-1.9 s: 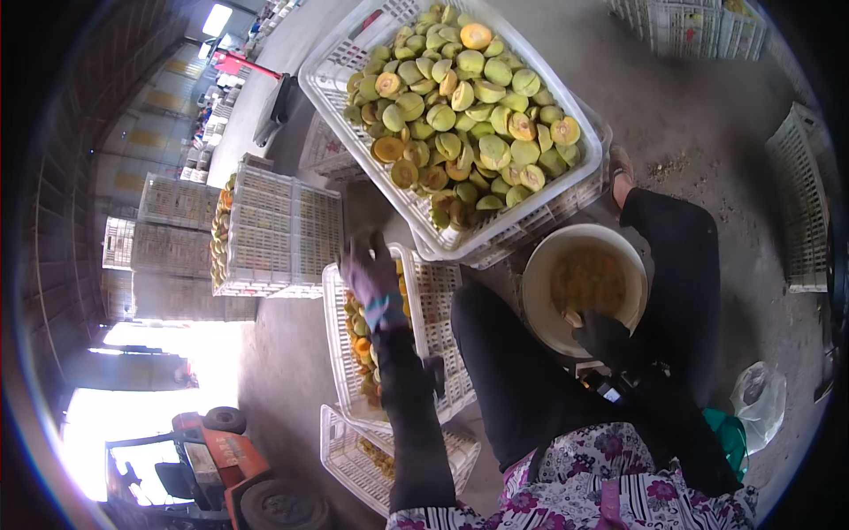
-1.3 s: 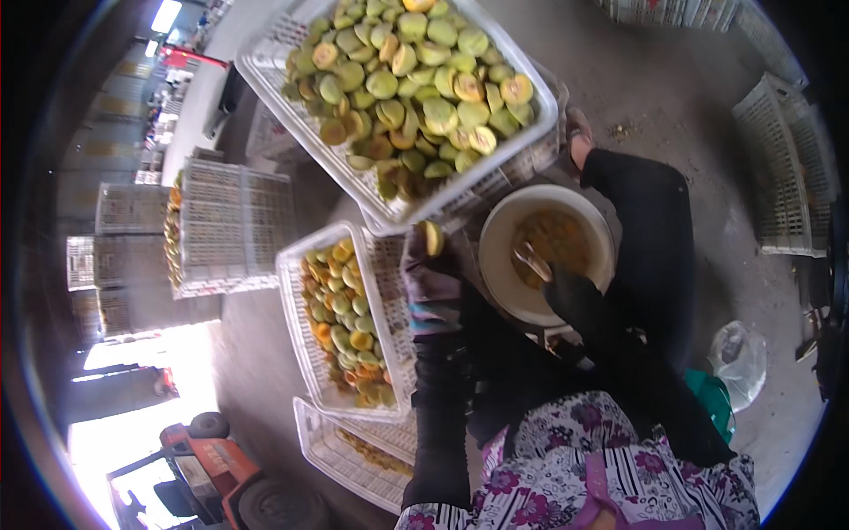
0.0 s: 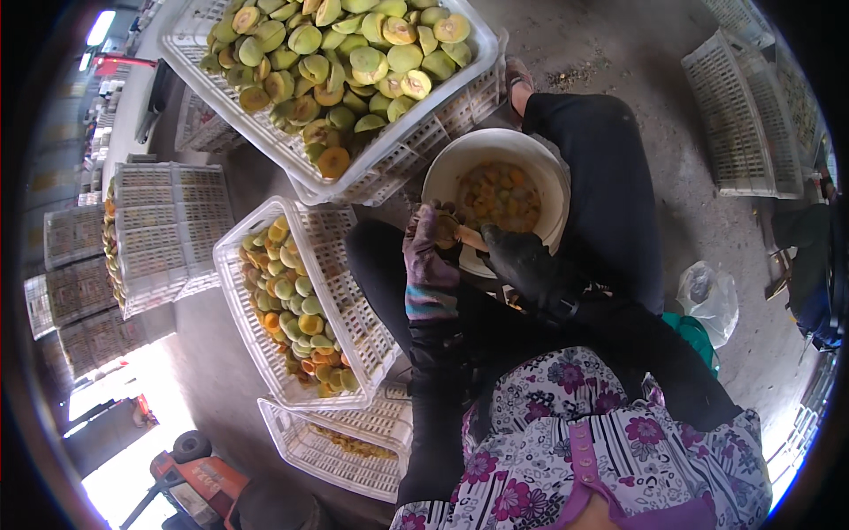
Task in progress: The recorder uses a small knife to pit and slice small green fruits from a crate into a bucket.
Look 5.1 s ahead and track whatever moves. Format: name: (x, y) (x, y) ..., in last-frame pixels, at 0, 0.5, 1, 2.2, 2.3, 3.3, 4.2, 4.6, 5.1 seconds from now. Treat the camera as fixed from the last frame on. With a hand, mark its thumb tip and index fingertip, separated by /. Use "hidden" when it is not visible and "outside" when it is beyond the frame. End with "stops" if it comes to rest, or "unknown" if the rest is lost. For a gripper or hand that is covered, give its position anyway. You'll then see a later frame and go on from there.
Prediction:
small pitting knife with wooden handle: (467, 236) (464, 240) (470, 241) (460, 226) (460, 225) (497, 216) (490, 209) (465, 234) (468, 238)
green fruit half: (444, 231) (429, 216) (451, 227) (445, 207) (445, 205) hidden hidden hidden hidden
orange-fleshed fruit half: (333, 162) (333, 162) (333, 162) (333, 162) (333, 162) (333, 162) (329, 185) (431, 220) (446, 218)
left hand: (419, 211)/(435, 205) (445, 210)/(443, 209) (424, 194)/(447, 203) (442, 182)/(449, 187) (432, 184)/(439, 189) (313, 284)/(297, 281) (328, 173)/(327, 160) (408, 208)/(424, 195) (427, 211)/(439, 199)
right hand: (483, 252)/(489, 243) (467, 263)/(475, 256) (478, 278)/(482, 288) (471, 244)/(477, 239) (470, 247)/(477, 243) (505, 233)/(510, 220) (495, 234)/(501, 217) (471, 253)/(473, 227) (473, 259)/(478, 253)

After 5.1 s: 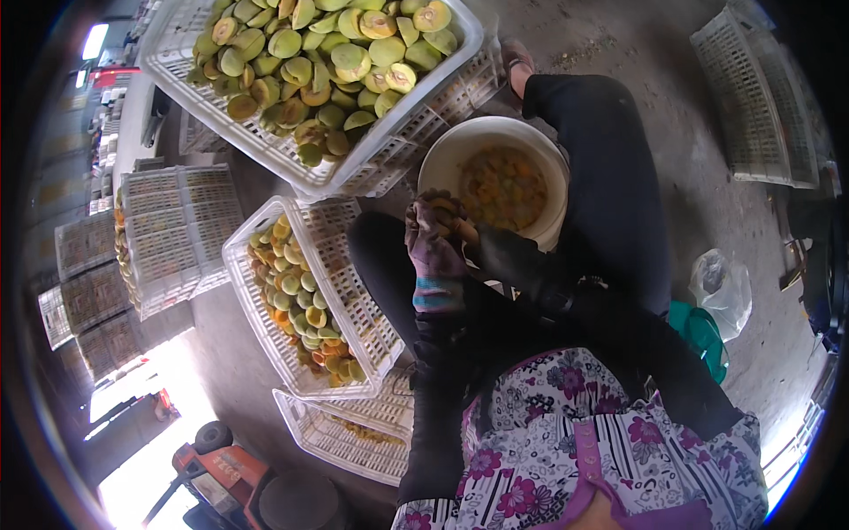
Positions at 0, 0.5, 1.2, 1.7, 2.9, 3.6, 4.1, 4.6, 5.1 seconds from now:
small pitting knife with wooden handle: (466, 231) (464, 238) (465, 232) (506, 215) (484, 219) (482, 198) (462, 228) (461, 233) (468, 241)
orange-fleshed fruit half: (442, 212) (437, 215) (443, 210) (313, 267) hidden hidden hidden hidden hidden
green fruit half: hidden hidden hidden hidden hidden (377, 198) (435, 223) (428, 217) (445, 223)
left hand: (420, 206)/(434, 193) (430, 211)/(429, 196) (413, 208)/(432, 190) (297, 285)/(310, 249) (305, 159)/(303, 160) (359, 191)/(374, 170) (408, 215)/(433, 195) (442, 203)/(445, 200) (407, 193)/(445, 198)
right hand: (471, 252)/(477, 246) (465, 253)/(470, 259) (471, 263)/(472, 274) (505, 230)/(507, 213) (492, 232)/(500, 223) (486, 218)/(488, 193) (480, 243)/(477, 225) (466, 250)/(480, 244) (474, 277)/(475, 275)

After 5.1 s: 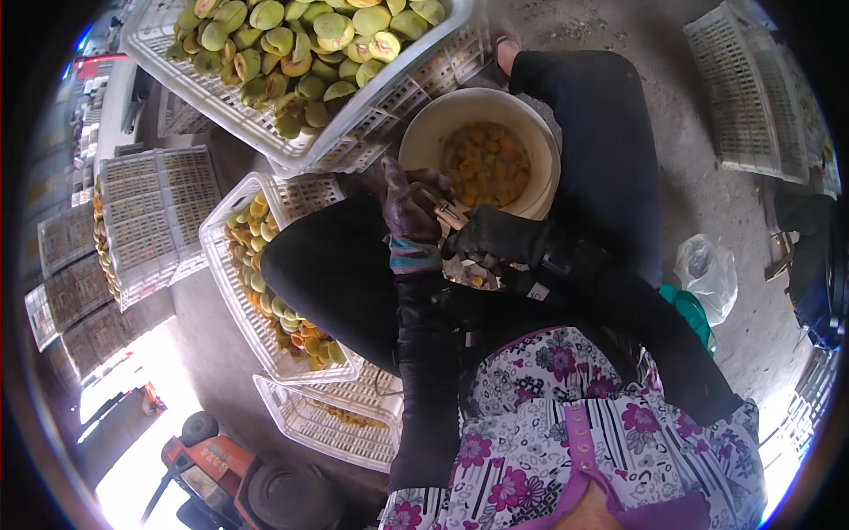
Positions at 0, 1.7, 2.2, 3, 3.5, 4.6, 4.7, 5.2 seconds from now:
small pitting knife with wooden handle: (450, 215) (484, 179) (445, 206) (445, 207) (445, 211) (456, 216) (458, 211) (434, 196)
green fruit half: hidden (345, 156) (412, 197) (417, 186) (425, 186) hidden hidden hidden
green fruit half: hidden hidden hidden hidden hidden hidden (308, 58) (395, 187)
left hand: (387, 164)/(426, 170) (330, 155)/(342, 133) (370, 185)/(403, 169) (380, 150)/(424, 165) (386, 156)/(422, 162) (338, 38)/(307, 43) (339, 65)/(314, 66) (377, 181)/(397, 163)
right hand: (457, 252)/(457, 250) (479, 188)/(485, 172) (456, 227)/(460, 207) (445, 233)/(453, 236) (443, 225)/(454, 242) (472, 231)/(475, 222) (472, 227)/(473, 216) (445, 222)/(440, 184)

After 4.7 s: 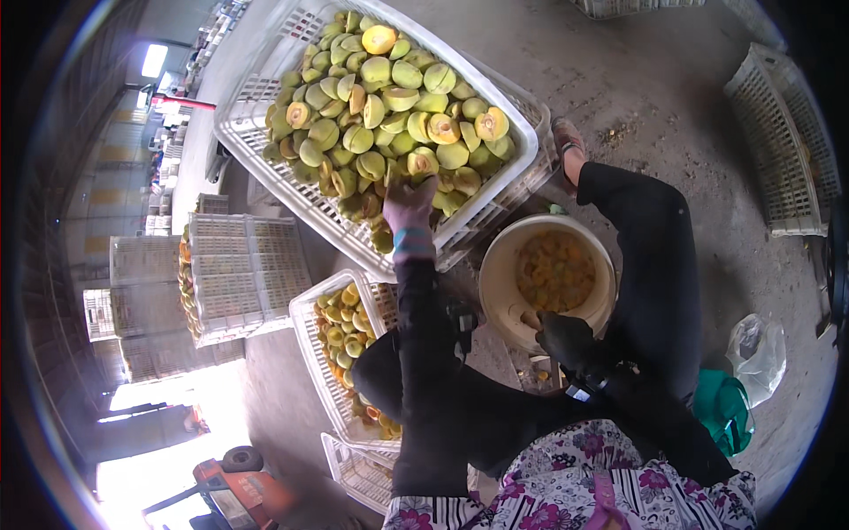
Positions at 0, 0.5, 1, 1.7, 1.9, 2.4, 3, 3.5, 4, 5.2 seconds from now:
small pitting knife with wooden handle: (529, 319) (510, 314) (515, 319) (513, 312) (509, 328) (523, 312) (525, 322) (514, 318) (525, 310) (539, 307)
green fruit half: (402, 172) (478, 305) (500, 316) (498, 309) (498, 307) (497, 302) (510, 311) (493, 308) (509, 298) (486, 296)
left hand: (431, 183)/(407, 180) (464, 301)/(481, 284) (479, 282)/(501, 291) (496, 279)/(506, 291) (479, 276)/(502, 296) (458, 281)/(502, 284) (496, 273)/(516, 289) (460, 286)/(498, 287) (477, 273)/(516, 289) (451, 273)/(497, 283)
right hand: (540, 334)/(541, 324) (517, 335)/(515, 304) (528, 337)/(537, 326) (522, 329)/(526, 322) (515, 348)/(518, 345) (528, 327)/(536, 320) (530, 349)/(532, 347) (527, 353)/(514, 351) (534, 334)/(533, 337) (547, 326)/(548, 316)

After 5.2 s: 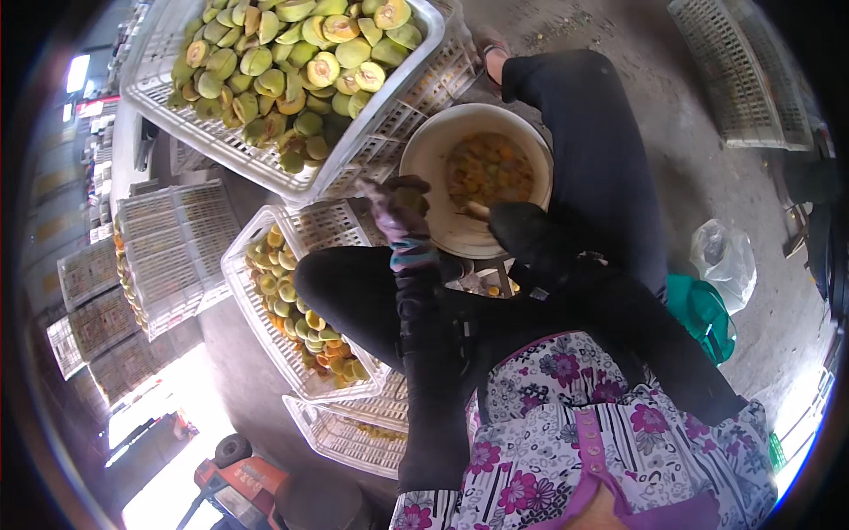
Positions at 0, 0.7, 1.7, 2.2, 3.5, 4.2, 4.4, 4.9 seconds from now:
small pitting knife with wooden handle: (476, 209) (480, 210) (455, 213) (454, 215) (450, 234) (473, 218) (469, 209) (447, 210)
green fruit half: (369, 76) (355, 79) (418, 208) (424, 202) (395, 200) hidden hidden hidden
green fruit half: hidden hidden hidden hidden hidden hidden (328, 113) (408, 201)
left hand: (368, 179)/(423, 187) (377, 101)/(365, 110) (387, 187)/(426, 180) (425, 167)/(437, 177) (361, 177)/(392, 176) (368, 103)/(356, 111) (331, 114)/(328, 103) (374, 189)/(401, 176)
right hand: (488, 229)/(488, 219) (492, 225)/(502, 218) (474, 226)/(475, 214) (457, 240)/(465, 241) (465, 240)/(462, 223) (486, 232)/(491, 220) (480, 223)/(489, 216) (453, 228)/(451, 194)

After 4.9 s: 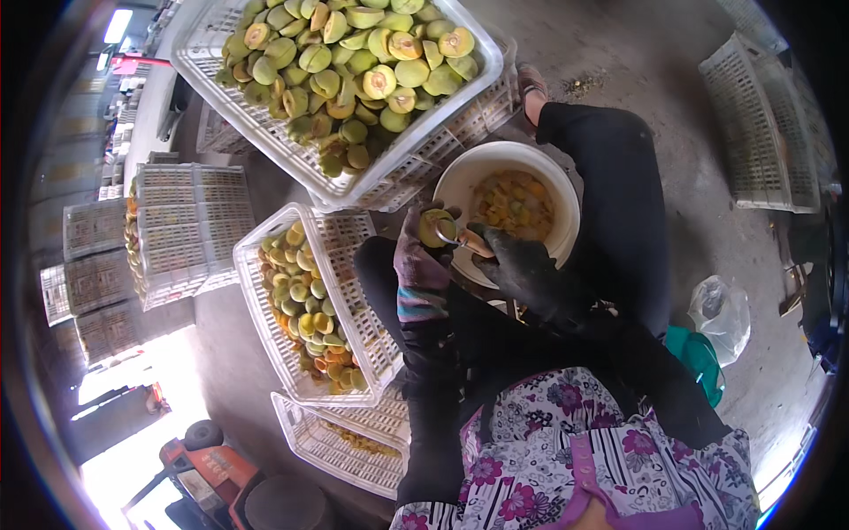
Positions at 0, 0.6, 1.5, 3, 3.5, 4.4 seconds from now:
small pitting knife with wooden handle: (472, 241) (485, 231) (480, 243) (485, 259) (474, 261) hidden
green fruit half: (436, 228) (449, 227) (459, 234) (462, 242) hidden hidden
left hand: (405, 211)/(433, 202) (417, 223)/(437, 204) (434, 221)/(449, 210) (447, 215)/(467, 211) (427, 208)/(460, 220) (307, 246)/(302, 242)
right hand: (476, 259)/(478, 227) (495, 258)/(493, 224) (492, 262)/(499, 252) (497, 283)/(500, 288) (478, 287)/(481, 280) (512, 253)/(511, 248)

